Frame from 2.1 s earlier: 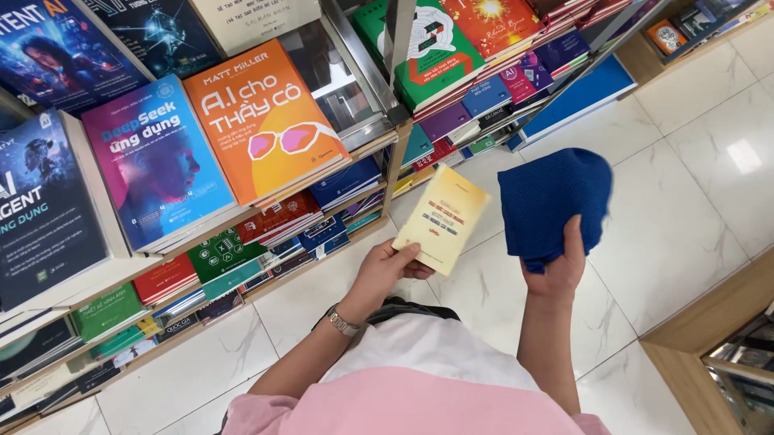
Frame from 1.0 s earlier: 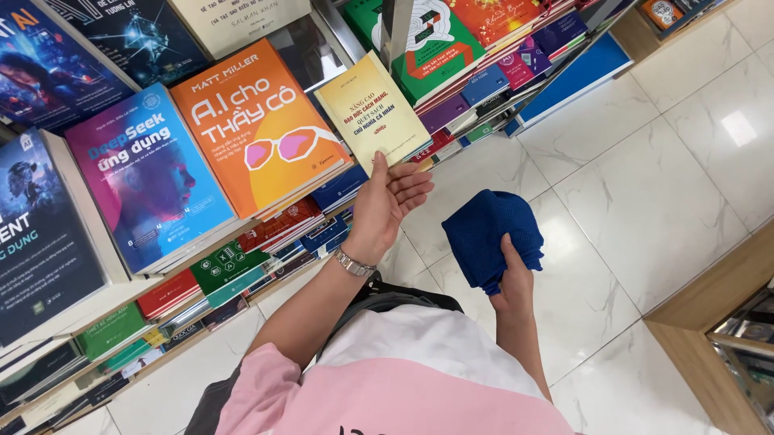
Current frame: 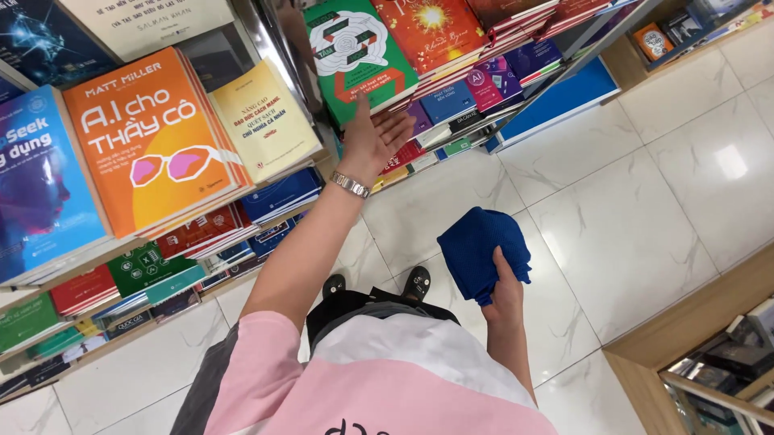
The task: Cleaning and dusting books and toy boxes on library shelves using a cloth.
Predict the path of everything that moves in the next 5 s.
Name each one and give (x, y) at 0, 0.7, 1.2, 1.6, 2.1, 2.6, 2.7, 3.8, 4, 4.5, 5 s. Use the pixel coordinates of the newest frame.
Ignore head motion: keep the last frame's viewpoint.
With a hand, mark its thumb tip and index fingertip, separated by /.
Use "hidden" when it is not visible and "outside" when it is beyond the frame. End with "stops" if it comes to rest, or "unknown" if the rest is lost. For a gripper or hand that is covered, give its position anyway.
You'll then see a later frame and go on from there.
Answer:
blue cleaning cloth: (483, 250) (515, 232) (489, 237) (531, 166) (475, 244) (537, 204) (535, 208) (550, 244) (548, 252) (568, 218) (577, 179)
green book with white maze design: (357, 53) (369, 81) (437, 156) (526, 244) (513, 189) (449, 140) (427, 117) (363, 52) stops
orange-green Hero book: hidden (519, 3) (519, 3) (519, 3) (519, 3) (519, 3) (519, 3) (519, 3) (519, 3) outside (533, 19)
left hand: (358, 89)/(392, 108) (385, 128)/(399, 134) (429, 206)/(428, 191) (475, 274)/(478, 258) (464, 239)/(463, 219) (431, 192)/(428, 176) (420, 169)/(415, 152) (455, 76)/(456, 93) (510, 36)/(510, 61) outside/(529, 28) (530, 68)/(532, 68)
right hand: (498, 247)/(486, 234) (529, 227)/(513, 216) (514, 223)/(488, 220) (574, 182)/(546, 172) (481, 260)/(477, 222) (558, 200)/(539, 189) (554, 203)/(535, 193) (567, 239)/(547, 232) (566, 247)/(547, 241) (584, 211)/(565, 207) (602, 168)/(580, 165)

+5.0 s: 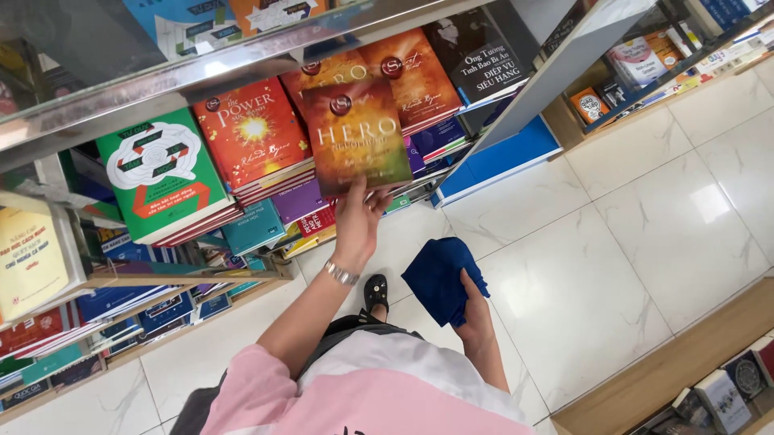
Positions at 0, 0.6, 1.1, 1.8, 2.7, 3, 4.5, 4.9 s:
blue cleaning cloth: (443, 278) (503, 175) (560, 191) (514, 188) (481, 226) (487, 225) (576, 156) (502, 145)
orange-green Hero book: (356, 135) (469, 237) (449, 198) (427, 173) (335, 96) stops
orange The Secret book: (411, 80) (411, 80) (411, 80) (411, 80) (411, 80) (411, 80) (492, 104) (521, 128)
left hand: (362, 179)/(370, 177) (423, 256)/(431, 260) (417, 233)/(419, 234) (399, 208)/(406, 208) (333, 119)/(366, 137) (383, 107)/(406, 121) (482, 161)/(469, 133) (494, 188)/(486, 166)
right hand: (464, 269)/(449, 261) (528, 216)/(491, 198) (565, 202)/(551, 184) (510, 189)/(502, 179) (497, 217)/(481, 209) (504, 216)/(488, 209) (565, 170)/(556, 155) (509, 169)/(506, 125)

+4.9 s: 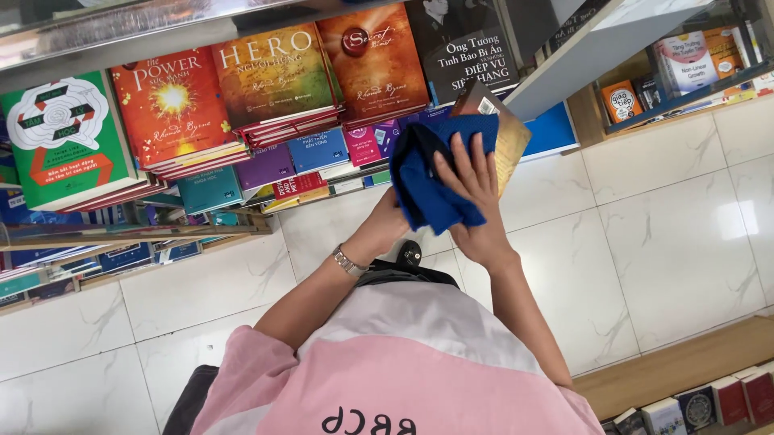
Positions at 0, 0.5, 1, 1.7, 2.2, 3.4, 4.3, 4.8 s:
blue cleaning cloth: (438, 172) (547, 104) (523, 184) (507, 212) (512, 222) (534, 231) (522, 173) (543, 205)
orange The Secret book: (486, 143) (493, 175) (431, 109) (379, 65) (380, 57) (388, 62) stops
black book with man's portrait: (461, 46) (461, 46) (461, 46) (461, 46) (461, 46) (483, 92) (567, 234) (531, 216)
left hand: (435, 209)/(436, 180) (429, 223)/(438, 186) (408, 167)/(415, 141) (383, 108)/(394, 103) (372, 93)/(396, 114) (475, 137)/(485, 138) (500, 245)/(505, 242) (503, 235)/(500, 222)
right hand: (441, 199)/(444, 149) (551, 173)/(527, 150) (549, 190)/(522, 164) (538, 216)/(514, 192) (543, 230)/(518, 207) (568, 234)/(538, 215) (609, 211)/(588, 191) (547, 220)/(552, 191)

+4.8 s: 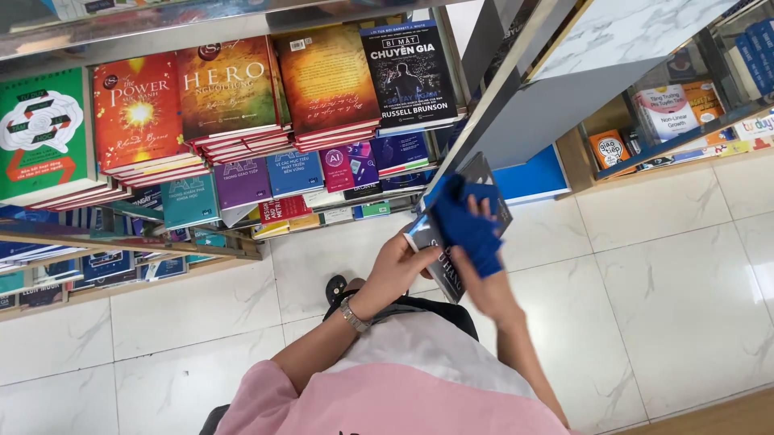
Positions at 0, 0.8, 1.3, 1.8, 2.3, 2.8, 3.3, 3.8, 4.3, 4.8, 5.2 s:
blue cleaning cloth: (469, 221) (514, 258) (507, 264) (491, 249) (495, 249) (445, 202) (448, 183) (364, 140) (379, 202) (410, 170) (389, 197)
black book with man's portrait: (455, 230) (427, 142) (421, 92) (413, 75) (394, 75) stops
small light blue book: hidden hidden hidden hidden hidden outside outside (326, 139) (318, 130) (353, 180) (249, 69)
left hand: (432, 250)/(433, 238) (410, 182)/(416, 175) (399, 131)/(428, 138) (392, 110)/(434, 128) (411, 120)/(428, 133) outside outside (321, 162)/(309, 126) (296, 144)/(296, 116) (327, 179)/(326, 169) (218, 100)/(212, 72)
right hand: (472, 235)/(480, 208) (537, 258)/(524, 242) (530, 266)/(516, 253) (513, 248)/(498, 236) (518, 244)/(502, 232) (474, 201)/(460, 189) (459, 198)/(460, 166) (348, 156)/(361, 98) (380, 182)/(374, 166) (413, 185)/(393, 165) (405, 194)/(398, 176)

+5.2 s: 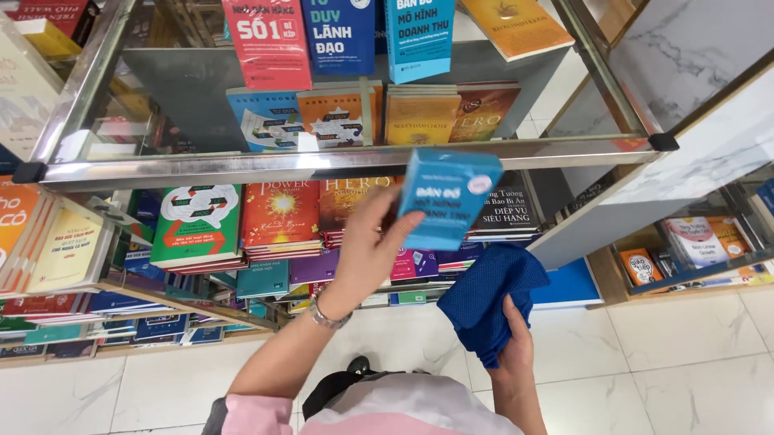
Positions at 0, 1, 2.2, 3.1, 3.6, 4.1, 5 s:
blue cleaning cloth: (490, 298) (482, 297) (467, 309) (513, 278) (433, 290) (496, 251) (483, 282)
small light blue book: (446, 199) (402, 49) (392, 68) stops
small red book: (269, 39) (269, 39) (287, 65) (417, 228) (437, 242) (471, 298) (273, 88)
left hand: (423, 219)/(414, 197) (386, 51)/(382, 38) (279, 52)/(264, 50) (400, 257)/(387, 235) (409, 275)/(412, 261) (453, 290)/(449, 287) (239, 72)/(246, 58)
right hand: (510, 298)/(495, 280) (500, 298)/(485, 287) (484, 307)/(469, 296) (513, 293)/(513, 275) (431, 321)/(424, 282) (517, 277)/(490, 265) (505, 277)/(490, 263)

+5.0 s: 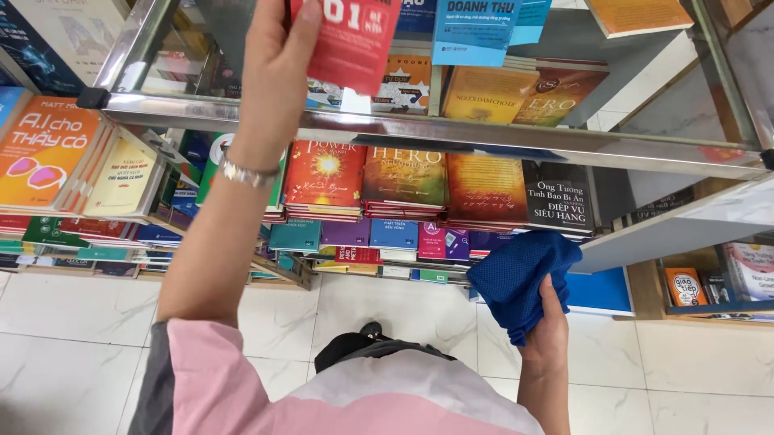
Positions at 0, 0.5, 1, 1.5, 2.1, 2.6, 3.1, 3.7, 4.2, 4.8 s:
blue cleaning cloth: (522, 278) (509, 282) (497, 285) (503, 332) (588, 392) (618, 394) (616, 325) (616, 388) (631, 383) (658, 406)
black book with man's portrait: (558, 196) (558, 196) (558, 196) (558, 196) (554, 194) (568, 227) (695, 418) (657, 385) (680, 387) (628, 301)
small red book: (345, 36) (349, 11) (348, 25) (348, 25) hidden hidden hidden hidden hidden hidden
left hand: (312, 13)/outside outside outside (482, 278)/(487, 275) (534, 204)/(549, 238) (544, 256)/(548, 254) (598, 403)/(602, 396) (583, 393)/(582, 373) (588, 395)/(592, 384) (569, 332)/(571, 317)
right hand: (550, 277)/(534, 259) (536, 281)/(519, 266) (525, 285)/(508, 271) (527, 333)/(510, 322) (616, 399)/(596, 381) (646, 398)/(621, 378) (692, 392)/(663, 363) (622, 409)/(619, 371) (628, 409)/(638, 369) (683, 417)/(656, 397)

